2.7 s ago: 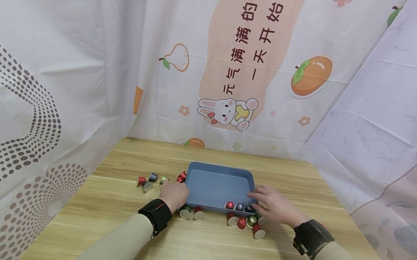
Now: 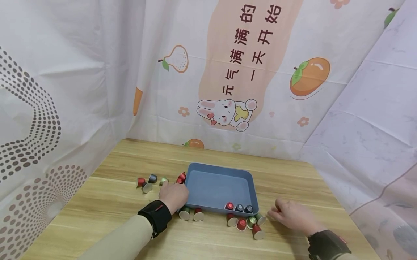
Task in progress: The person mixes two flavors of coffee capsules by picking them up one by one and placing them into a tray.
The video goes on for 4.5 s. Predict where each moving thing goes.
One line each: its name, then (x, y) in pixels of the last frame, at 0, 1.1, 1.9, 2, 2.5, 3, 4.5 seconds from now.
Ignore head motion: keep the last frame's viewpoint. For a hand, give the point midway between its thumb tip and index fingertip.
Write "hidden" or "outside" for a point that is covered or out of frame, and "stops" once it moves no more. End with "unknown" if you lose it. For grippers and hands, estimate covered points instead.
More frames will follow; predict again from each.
red coffee capsule: hidden (271, 202) (263, 193) (262, 193) (256, 192) (249, 191) (235, 195)
right hand: (278, 217) (275, 207) (265, 196) (264, 196) (258, 195) (251, 195) (237, 198)

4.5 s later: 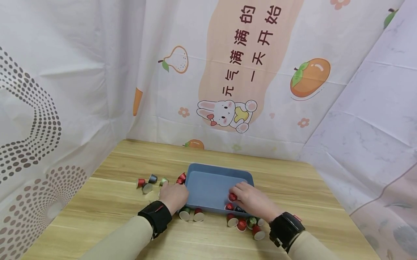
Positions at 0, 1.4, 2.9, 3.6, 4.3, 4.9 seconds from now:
red coffee capsule: (233, 196) (223, 204) stops
right hand: (236, 200) (226, 205) (224, 205) (232, 203) (244, 211) (257, 220)

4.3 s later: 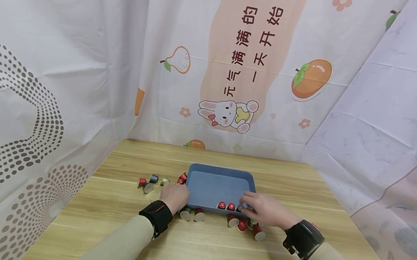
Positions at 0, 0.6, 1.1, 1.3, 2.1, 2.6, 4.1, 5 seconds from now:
red coffee capsule: (259, 234) (259, 234) (259, 234) (260, 235) (261, 230) (263, 228) (262, 209) (257, 203)
right hand: (245, 211) (258, 220) (264, 228) (265, 230) (263, 237) (264, 234) (262, 214) (256, 206)

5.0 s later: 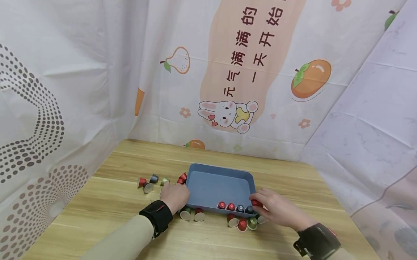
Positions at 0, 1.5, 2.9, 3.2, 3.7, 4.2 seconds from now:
red coffee capsule: (257, 203) (251, 199) (248, 203) stops
right hand: (256, 206) (250, 203) (250, 203) (250, 201) (255, 197) (262, 198)

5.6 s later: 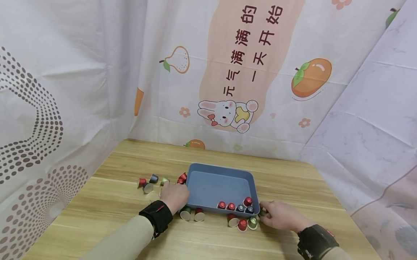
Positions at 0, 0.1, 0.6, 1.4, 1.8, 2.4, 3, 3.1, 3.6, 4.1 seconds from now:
green coffee capsule: (263, 213) (263, 213) (265, 209) (265, 200) (264, 198) (260, 196) (253, 196) (252, 196) (247, 194) (244, 196)
right hand: (266, 219) (266, 219) (270, 214) (268, 201) (265, 200) (262, 199) (257, 198) (256, 198) (252, 197) (248, 199)

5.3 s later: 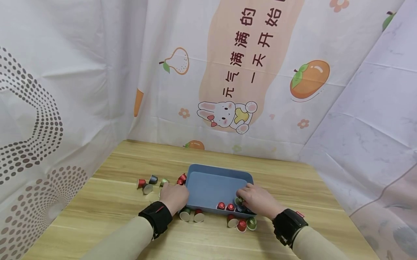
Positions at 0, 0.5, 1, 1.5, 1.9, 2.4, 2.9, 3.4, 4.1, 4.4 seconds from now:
green coffee capsule: (251, 224) (251, 224) (251, 224) (251, 224) (251, 224) (251, 224) (251, 224) (252, 226) (258, 223) (261, 220)
right hand: (245, 201) (245, 201) (244, 200) (247, 199) (250, 201) (257, 207) (262, 216) (262, 223) (263, 222) (265, 221)

